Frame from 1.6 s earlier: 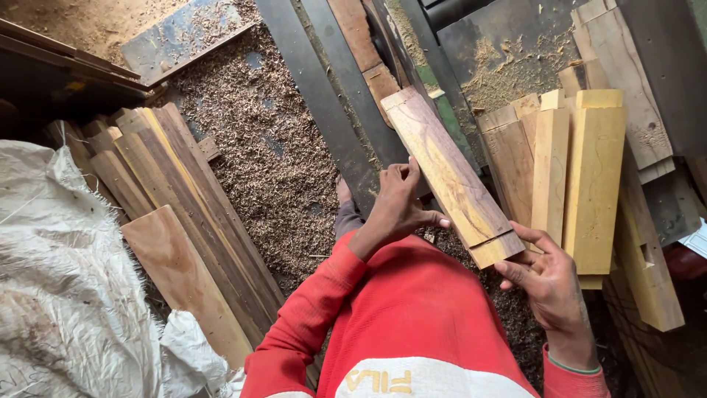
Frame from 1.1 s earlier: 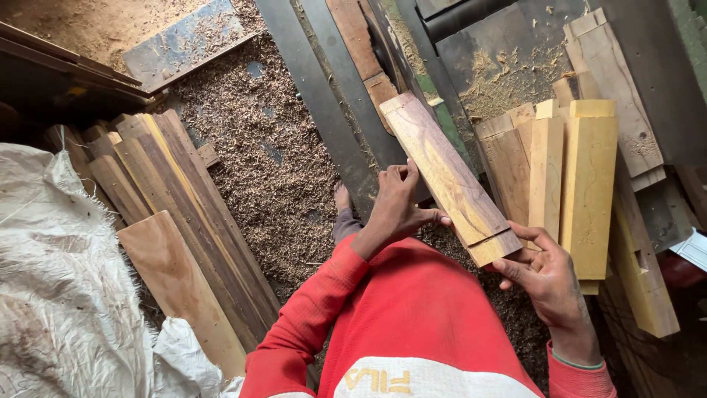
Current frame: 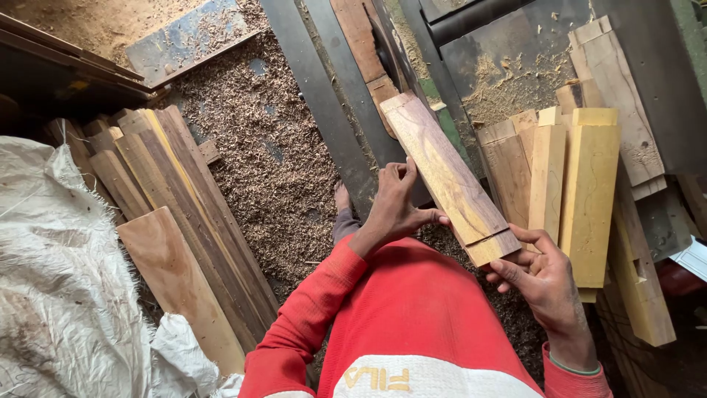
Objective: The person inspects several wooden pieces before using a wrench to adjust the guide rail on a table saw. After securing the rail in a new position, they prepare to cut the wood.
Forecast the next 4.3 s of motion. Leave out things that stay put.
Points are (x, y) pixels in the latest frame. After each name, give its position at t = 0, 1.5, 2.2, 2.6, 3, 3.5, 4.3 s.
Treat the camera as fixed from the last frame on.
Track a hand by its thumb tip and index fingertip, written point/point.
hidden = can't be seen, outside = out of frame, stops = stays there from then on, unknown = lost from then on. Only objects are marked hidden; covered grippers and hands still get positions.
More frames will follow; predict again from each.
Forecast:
purple-brown grained tenoned plank: (451, 178) (448, 178) (428, 194) (435, 224) (445, 232) (469, 238) (448, 200)
left hand: (448, 225)/(413, 156) (445, 224)/(408, 152) (438, 213)/(438, 198) (397, 183)/(406, 182) (416, 196)/(416, 195) (455, 245)/(473, 236) (437, 220)/(408, 162)
right hand: (498, 261)/(507, 231) (495, 256)/(503, 226) (572, 301)/(566, 279) (520, 306)/(507, 284) (525, 312)/(514, 295) (529, 263)/(477, 248) (481, 248)/(481, 219)

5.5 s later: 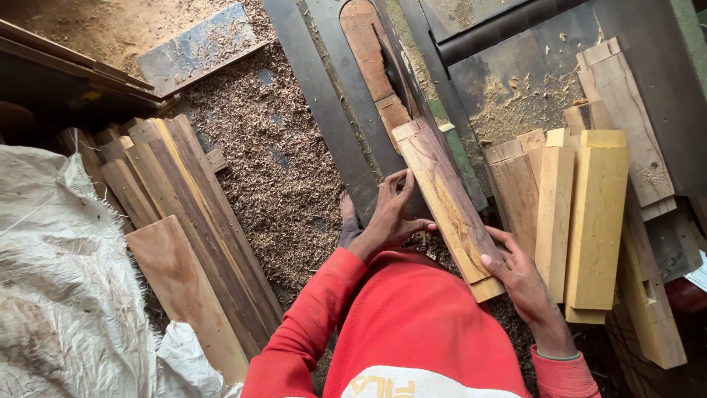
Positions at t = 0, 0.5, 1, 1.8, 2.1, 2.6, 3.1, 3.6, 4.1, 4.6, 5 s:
purple-brown grained tenoned plank: (450, 210) (444, 202) (445, 199) (442, 191) (441, 190) (442, 189) (483, 283) (439, 234) (447, 213) (444, 202) (443, 195)
left hand: (435, 233)/(410, 170) (433, 226)/(408, 162) (435, 220)/(410, 157) (432, 213)/(408, 150) (432, 211)/(406, 148) (434, 213)/(405, 150) (466, 278)/(489, 261) (435, 213)/(430, 210) (440, 226)/(421, 189) (443, 221)/(421, 173) (444, 212)/(421, 170)
right hand: (482, 257)/(482, 231) (481, 248)/(481, 224) (482, 242)/(481, 219) (480, 233)/(480, 211) (479, 232)/(478, 210) (481, 237)/(480, 214) (543, 334)/(515, 295) (496, 292)/(480, 276) (498, 275)/(485, 255) (491, 274)/(486, 242) (490, 264)/(486, 234)

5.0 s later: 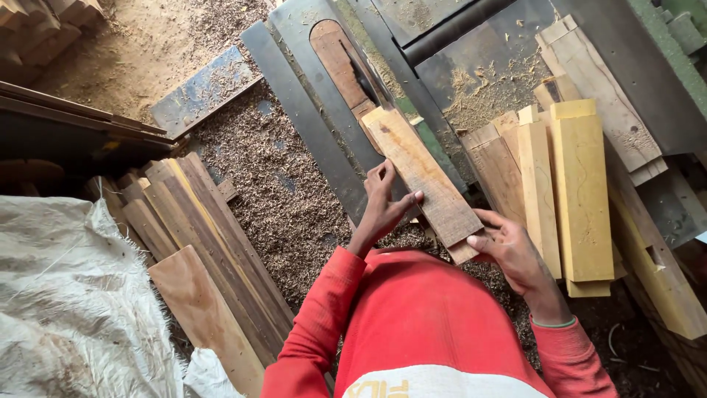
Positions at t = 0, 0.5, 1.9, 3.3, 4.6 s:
purple-brown grained tenoned plank: (423, 182) (421, 180) (478, 261) (622, 110) (622, 110)
yellow tenoned plank: (581, 193) (581, 193) (581, 193) (582, 168) (442, 222)
left hand: (421, 197)/(395, 161) (419, 194)/(393, 158) (464, 295)/(494, 249) (493, 262)/(503, 239) (420, 217)/(408, 194)
right hand: (470, 239)/(466, 212) (470, 236)/(465, 212) (542, 312)/(556, 312) (566, 222)/(621, 205) (477, 274)/(473, 251)

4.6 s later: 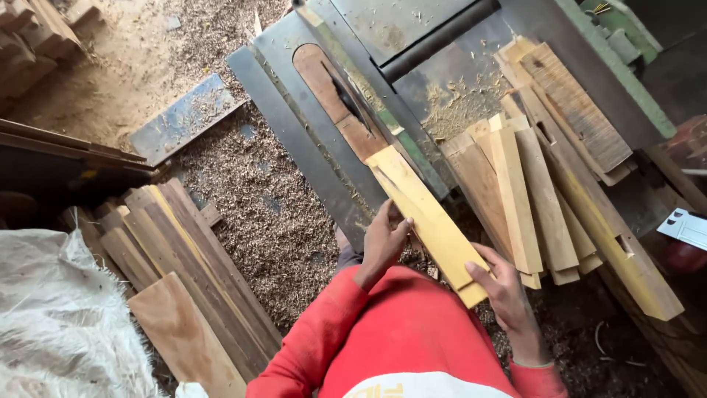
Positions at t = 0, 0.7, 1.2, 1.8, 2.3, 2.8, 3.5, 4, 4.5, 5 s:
yellow tenoned plank: (430, 224) (419, 201) (414, 197) (402, 183) (407, 193) (409, 199) (444, 232) (441, 213) (419, 199) (401, 185)
left hand: (409, 220)/(395, 201) (413, 221)/(382, 181) (419, 234)/(384, 179) (407, 218)/(368, 164) (411, 224)/(370, 166) (420, 221)/(410, 219) (416, 242)/(409, 220) (430, 262)/(404, 206) (430, 256)/(388, 191) (418, 237)/(375, 176)
right hand: (467, 268)/(462, 250) (466, 268)/(465, 229) (464, 272)/(461, 227) (451, 254)/(447, 210) (458, 261)/(456, 218) (514, 276)/(525, 241) (491, 299)/(480, 272) (499, 287)/(489, 260) (478, 279)/(472, 236) (461, 254)/(458, 215)

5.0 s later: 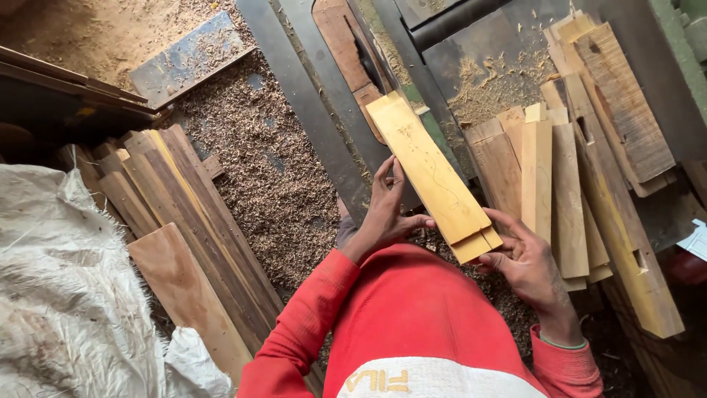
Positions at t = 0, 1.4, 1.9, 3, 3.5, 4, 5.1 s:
yellow tenoned plank: (433, 177) (462, 243) (475, 273) (441, 194) (429, 175) (455, 222) (561, 259)
left hand: (435, 228)/(398, 155) (445, 251)/(450, 232) (451, 267)/(469, 255) (429, 216)/(411, 169) (420, 196)/(406, 153) (440, 214)/(427, 209) (545, 249)/(558, 236)
right hand: (480, 255)/(483, 212) (511, 301)/(514, 276) (549, 293)/(552, 284) (484, 273)/(494, 243) (474, 251)/(486, 222) (504, 286)/(510, 272) (602, 315)/(608, 305)

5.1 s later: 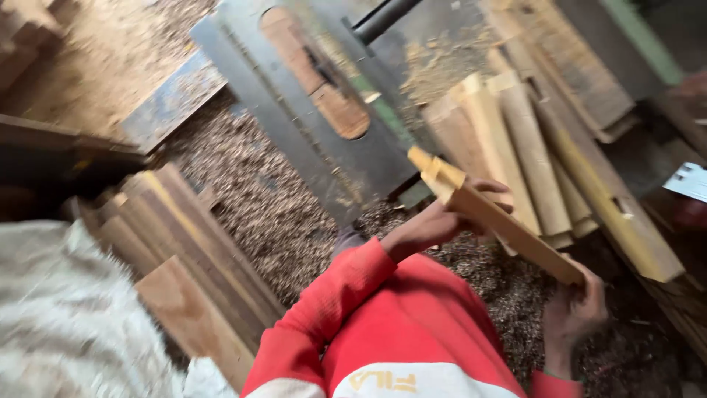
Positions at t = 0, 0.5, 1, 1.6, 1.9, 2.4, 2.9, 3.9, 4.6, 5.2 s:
yellow tenoned plank: (497, 219) (589, 73) stops
pale cream tenoned plank: (503, 157) (503, 157) (502, 146) (522, 147) (548, 145) (545, 155) stops
light brown tenoned plank: (458, 149) (458, 149) (458, 149) (458, 149) (458, 149) (486, 176) (475, 193) (397, 217) (410, 189) (404, 175)
left hand: (494, 216)/(508, 203) (504, 239)/(527, 229) (472, 244)/(480, 225) (462, 245)/(467, 228) (460, 249)/(463, 232) (454, 239)/(456, 225) (455, 243)/(457, 230) (378, 216)/(392, 192) (403, 210)/(384, 178) (398, 206)/(374, 172)
right hand: (574, 273)/(579, 262) (661, 164)/(682, 151) (520, 208)/(540, 189) (548, 186)/(576, 172) (561, 182)/(593, 166) (478, 240)/(526, 220) (487, 254)/(499, 220) (454, 271)/(467, 244) (453, 236)/(459, 217) (448, 242)/(451, 199)

